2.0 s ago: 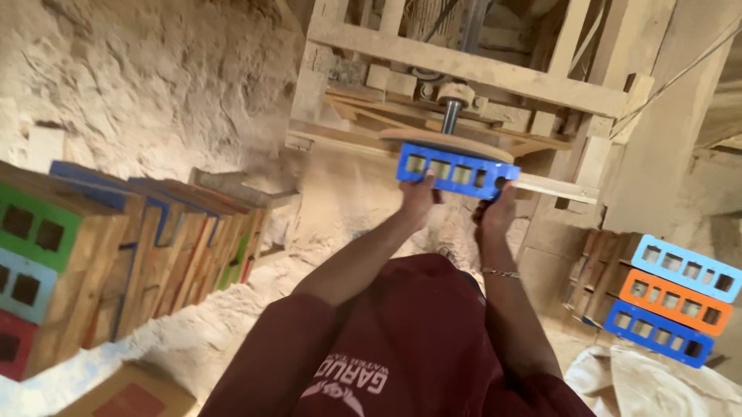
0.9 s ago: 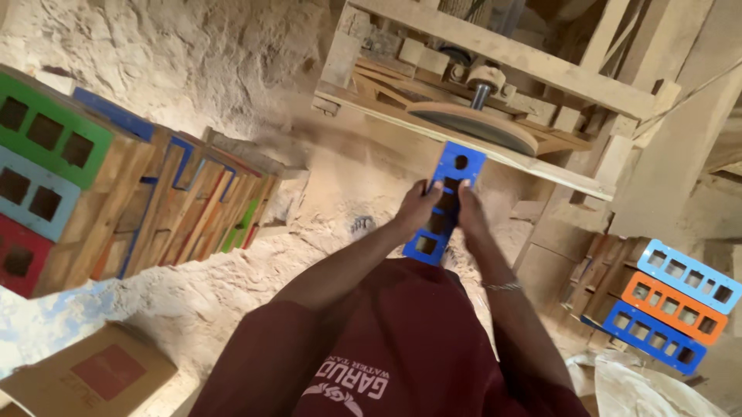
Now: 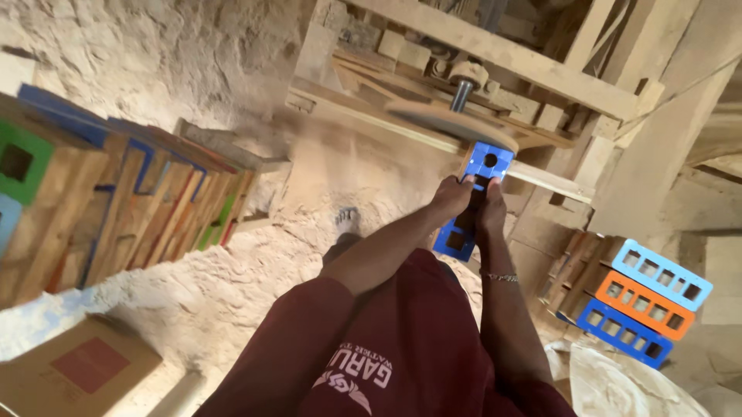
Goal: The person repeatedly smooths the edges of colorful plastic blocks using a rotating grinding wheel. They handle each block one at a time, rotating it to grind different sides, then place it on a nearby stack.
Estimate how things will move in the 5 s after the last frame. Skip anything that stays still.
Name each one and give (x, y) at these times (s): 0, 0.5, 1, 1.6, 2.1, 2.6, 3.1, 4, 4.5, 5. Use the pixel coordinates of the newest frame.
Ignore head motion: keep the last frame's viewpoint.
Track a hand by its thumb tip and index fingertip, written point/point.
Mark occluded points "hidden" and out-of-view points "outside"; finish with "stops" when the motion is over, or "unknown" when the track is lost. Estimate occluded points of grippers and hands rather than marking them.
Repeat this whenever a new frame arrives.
blue-faced wooden block with cutouts: (473, 200) (436, 207) (386, 127) (466, 165) (503, 209) (419, 209) (424, 185) (450, 238) (450, 177) (453, 183)
left hand: (472, 175)/(463, 185) (409, 194)/(411, 182) (355, 123)/(355, 120) (431, 164)/(425, 158) (452, 214)/(439, 214) (417, 189)/(414, 189) (423, 161)/(423, 172) (429, 215)/(435, 207) (417, 153)/(431, 158) (421, 152)/(429, 161)
right hand: (498, 177)/(475, 181) (472, 204)/(487, 192) (439, 144)/(420, 162) (526, 182)/(499, 194) (556, 222)/(555, 228) (444, 184)/(426, 190) (449, 164)/(423, 175) (471, 225)/(478, 218) (501, 199)/(476, 205) (499, 205)/(473, 209)

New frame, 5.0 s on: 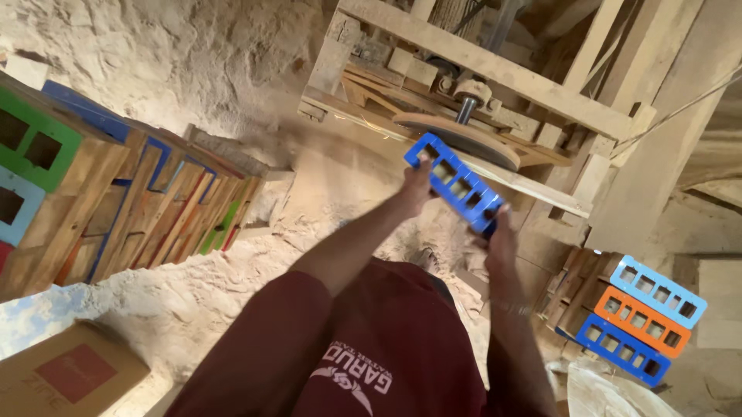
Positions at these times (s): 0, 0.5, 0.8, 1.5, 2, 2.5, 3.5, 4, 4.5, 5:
blue-faced wooden block with cutouts: (458, 184) (435, 208) (440, 237) (418, 184) (384, 162) (434, 231) (461, 175) (429, 205) (404, 204) (397, 189)
left hand: (428, 152)/(435, 162) (429, 164)/(431, 172) (426, 211)/(431, 189) (379, 205)/(387, 212) (351, 158)/(352, 164) (399, 198)/(393, 180) (428, 151)/(430, 154) (426, 168)/(428, 162) (365, 204)/(369, 203) (363, 193)/(367, 207)
right hand: (503, 207)/(477, 211) (449, 249)/(422, 251) (447, 230)/(461, 207) (455, 146)/(441, 162) (442, 158)/(428, 169) (478, 237)/(465, 238) (499, 195)/(479, 208) (449, 226)/(449, 221) (450, 173)/(436, 174) (445, 157)/(431, 167)

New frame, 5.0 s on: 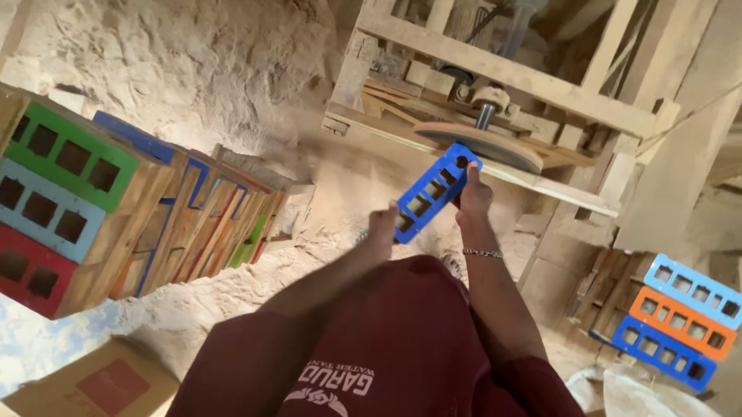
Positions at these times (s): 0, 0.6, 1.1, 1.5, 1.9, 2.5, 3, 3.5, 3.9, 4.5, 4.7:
blue-faced wooden block with cutouts: (435, 193) (482, 226) (687, 404) (725, 401) (706, 351) hidden hidden hidden (724, 355) stops
red-faced wooden block with cutouts: hidden hidden hidden hidden hidden hidden hidden (125, 205) (407, 221) (440, 188) (417, 155)
left hand: (394, 202)/(397, 215) (422, 239)/(424, 215) (585, 372)/(622, 370) (486, 293)/(488, 276) (413, 289)/(403, 271) (261, 198)/(254, 187) unknown
right hand: (475, 163)/(460, 174) (532, 241)/(511, 228) outside/(701, 401) (715, 386)/outside (684, 343)/(730, 348) (515, 265)/(530, 253) (451, 255)/(459, 240) (416, 251)/(422, 231) (433, 250)/(436, 230) (494, 208)/(475, 206) (469, 170)/(450, 181)

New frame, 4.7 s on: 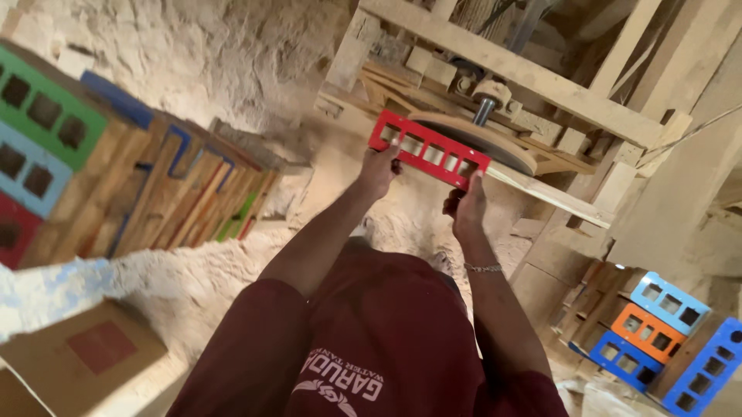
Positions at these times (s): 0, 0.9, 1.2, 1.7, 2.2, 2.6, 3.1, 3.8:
red-faced wooden block with cutouts: (429, 152) (529, 205) (569, 229) (475, 235) (452, 200) (513, 229) (502, 243) (445, 154)
left hand: (398, 144)/(397, 148) (498, 197)/(496, 201) (519, 220)/(520, 224) (473, 222)/(474, 214) (457, 178)/(457, 187) (515, 206)/(508, 213) (482, 218)/(489, 210) (415, 150)/(417, 146)
right hand: (483, 171)/(462, 182) (588, 230)/(564, 242) (641, 252)/(620, 250) (506, 213)/(499, 215) (480, 181)/(458, 192) (543, 209)/(517, 214) (523, 230)/(537, 221) (501, 175)/(480, 188)

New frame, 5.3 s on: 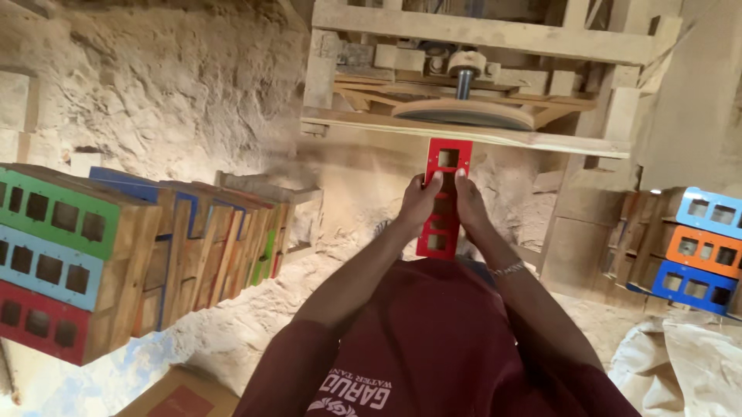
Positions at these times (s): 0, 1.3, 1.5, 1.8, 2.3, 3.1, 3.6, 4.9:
red-faced wooden block with cutouts: (444, 198) (510, 220) (472, 186) (477, 155) (466, 163) (456, 207) (432, 182) (469, 190)
left hand: (439, 171)/(441, 175) (491, 184)/(493, 169) (441, 178)/(443, 169) (444, 142)/(450, 143) (444, 142)/(447, 146) (452, 207)/(445, 180) (393, 207)/(404, 210) (427, 177)/(421, 166)
right hand: (462, 167)/(445, 179) (513, 179)/(519, 178) (520, 183)/(526, 174) (538, 157)/(512, 169) (518, 182)/(494, 189) (476, 218)/(493, 194) (471, 149)/(465, 151) (514, 192)/(505, 193)

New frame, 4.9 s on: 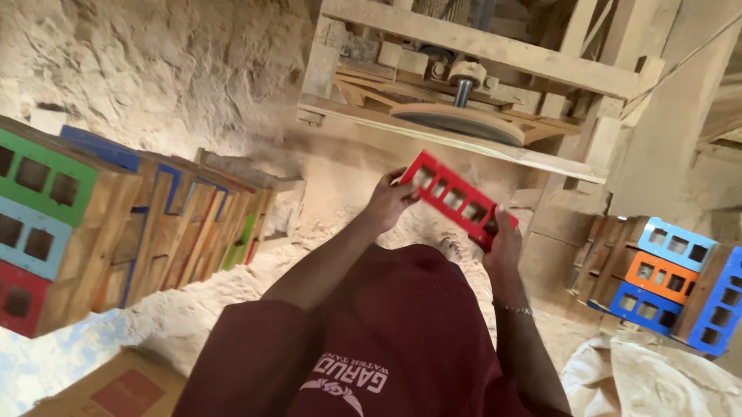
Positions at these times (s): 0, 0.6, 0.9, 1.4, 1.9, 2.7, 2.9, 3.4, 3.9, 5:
red-faced wooden block with cutouts: (457, 200) (446, 180) (449, 176) (440, 192) (409, 212) (392, 164) (389, 154) (602, 286) (689, 314) hidden
left hand: (417, 183)/(412, 171) (428, 155)/(436, 158) (432, 148)/(437, 150) (431, 160)/(433, 158) (401, 216)/(391, 202) (358, 176)/(361, 186) (354, 154)/(352, 161) (520, 293)/(552, 281) (501, 283)/(502, 265) (258, 210)/(236, 193)
right hand: (500, 206)/(492, 206) (489, 194)/(474, 204) (494, 188)/(479, 193) (467, 222)/(453, 224) (447, 189)/(439, 187) (432, 144)/(419, 153) (437, 156)/(419, 162) (644, 313)/(624, 279) (659, 303)/(709, 306) unknown

